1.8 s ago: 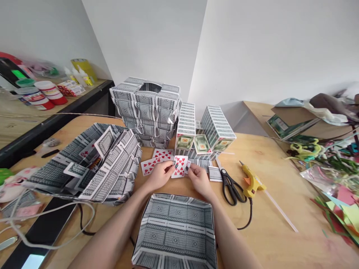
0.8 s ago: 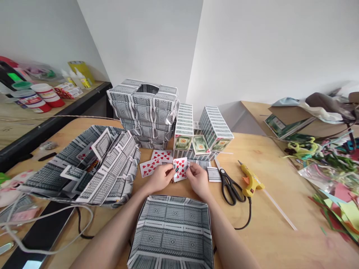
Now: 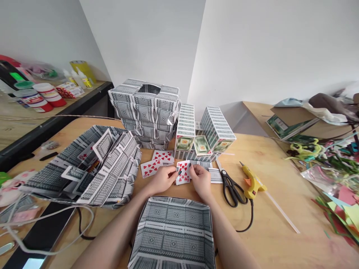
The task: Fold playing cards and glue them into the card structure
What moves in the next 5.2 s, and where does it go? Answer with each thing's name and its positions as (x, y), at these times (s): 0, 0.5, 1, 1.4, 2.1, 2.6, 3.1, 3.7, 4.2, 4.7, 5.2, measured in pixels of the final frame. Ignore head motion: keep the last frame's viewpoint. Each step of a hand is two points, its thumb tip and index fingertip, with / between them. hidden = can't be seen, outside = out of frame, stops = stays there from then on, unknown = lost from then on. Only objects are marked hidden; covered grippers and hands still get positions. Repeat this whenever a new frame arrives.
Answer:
pair of red heart playing cards: (183, 172) (180, 166) (180, 167) (182, 166) (182, 166) (181, 165) (181, 168) (182, 172) (183, 176) (184, 174) (180, 172)
left hand: (178, 173)/(172, 180) (176, 168)/(171, 175) (175, 170)/(170, 177) (176, 169)/(171, 177) (177, 173)/(175, 177) (178, 171)/(178, 171) (178, 173)/(179, 173) (179, 175)/(179, 175) (180, 180)/(180, 180) (181, 179)/(178, 179) (176, 168)/(179, 166)
right hand: (190, 166)/(190, 173) (188, 168)/(185, 172) (188, 170)/(185, 170) (188, 170)/(185, 170) (190, 170)/(188, 169) (192, 166)/(187, 168) (188, 171)/(187, 171) (186, 172)/(190, 174) (187, 175)/(194, 175) (189, 168)/(190, 173) (188, 168)/(183, 165)

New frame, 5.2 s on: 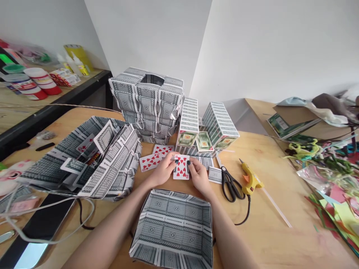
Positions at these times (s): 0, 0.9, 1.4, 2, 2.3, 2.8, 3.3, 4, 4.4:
pair of red heart playing cards: (181, 167) (180, 168) (182, 170) (179, 174) (180, 178) (178, 171) (176, 172) (177, 173) (174, 172)
left hand: (177, 163)/(179, 161) (177, 162)/(179, 162) (177, 163)/(180, 163) (176, 164)/(179, 164) (178, 168)/(182, 169) (178, 161)/(180, 164) (178, 160)/(177, 166) (180, 163)/(181, 166) (177, 161)/(176, 166)
right hand: (189, 163)/(184, 160) (189, 164)/(185, 159) (189, 165)/(186, 161) (190, 163)/(185, 165) (185, 167)/(186, 173) (186, 164)/(183, 167) (183, 167)/(177, 165) (182, 167)/(178, 169) (181, 170)/(176, 168)

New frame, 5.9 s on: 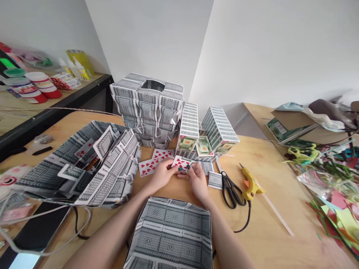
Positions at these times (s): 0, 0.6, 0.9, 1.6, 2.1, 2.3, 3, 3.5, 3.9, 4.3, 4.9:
pair of red heart playing cards: (181, 164) (181, 169) (181, 171) (179, 169) (178, 172) (178, 172) (179, 173) (178, 175) (177, 179) stops
left hand: (179, 168)/(181, 167) (177, 169)/(179, 166) (178, 170)/(181, 165) (174, 166)/(178, 163) (171, 167)/(173, 169) (171, 167)/(175, 168) (174, 167)/(177, 166) (172, 167)/(177, 167) (174, 170)/(178, 172) (173, 171)/(178, 172) (181, 168)/(185, 169)
right hand: (188, 167)/(190, 167) (184, 170)/(185, 172) (187, 167)/(186, 177) (186, 169)/(189, 169) (185, 171)/(187, 170) (185, 171)/(187, 170) (186, 170)/(186, 168) (185, 172)/(186, 170) (183, 171)/(179, 176) stops

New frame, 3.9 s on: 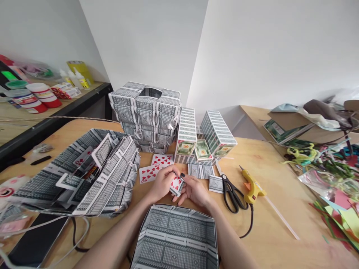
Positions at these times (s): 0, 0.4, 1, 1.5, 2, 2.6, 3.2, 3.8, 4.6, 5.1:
pair of red heart playing cards: (177, 185) (176, 184) (179, 184) (179, 186) (177, 184) (182, 176) stops
left hand: (174, 175)/(178, 177) (173, 176)/(178, 176) (181, 172)/(185, 174) (182, 175)/(184, 181) (180, 172)/(178, 180) (179, 173)/(182, 172) (179, 176)/(184, 172) (177, 175)/(182, 170) (179, 177)/(185, 173) (176, 172)/(180, 168)
right hand: (183, 176)/(179, 181) (182, 177)/(179, 181) (182, 176)/(177, 180) (182, 179)/(177, 182) (182, 183)/(176, 183) (185, 176)/(182, 177) (188, 175)/(186, 174) (189, 176)/(184, 172) (187, 176)/(186, 177) (185, 174)/(186, 172)

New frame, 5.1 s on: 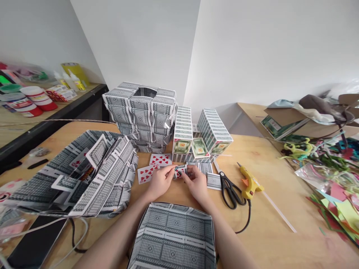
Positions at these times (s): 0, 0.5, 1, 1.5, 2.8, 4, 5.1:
left hand: (174, 171)/(178, 167) (174, 171)/(177, 163) (174, 170)/(180, 165) (174, 170)/(179, 164) (173, 172)/(174, 170) (181, 183)/(175, 184) (180, 183)/(178, 187)
right hand: (183, 173)/(184, 170) (184, 173)/(184, 170) (187, 169)/(181, 171) (185, 170)/(179, 168) (190, 166)/(183, 170) (187, 168)/(183, 169) (187, 168)/(183, 169)

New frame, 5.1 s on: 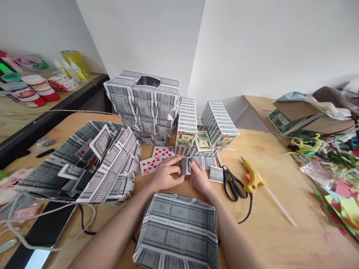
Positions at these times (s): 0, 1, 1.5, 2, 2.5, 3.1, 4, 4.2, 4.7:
left hand: (182, 175)/(180, 179) (180, 174)/(177, 178) (180, 175)/(177, 179) (180, 177)/(177, 180) (180, 177)/(178, 180) (182, 178)/(181, 179) (183, 171)/(179, 168) (182, 172)/(179, 168) (178, 172)/(182, 159)
right hand: (190, 161)/(186, 161) (189, 164)/(190, 165) (188, 165)/(190, 165) (186, 166)/(188, 165) (186, 167)/(188, 165) (185, 167)/(191, 164) (181, 173)/(189, 158) (185, 170)/(189, 154) (187, 165)/(186, 161)

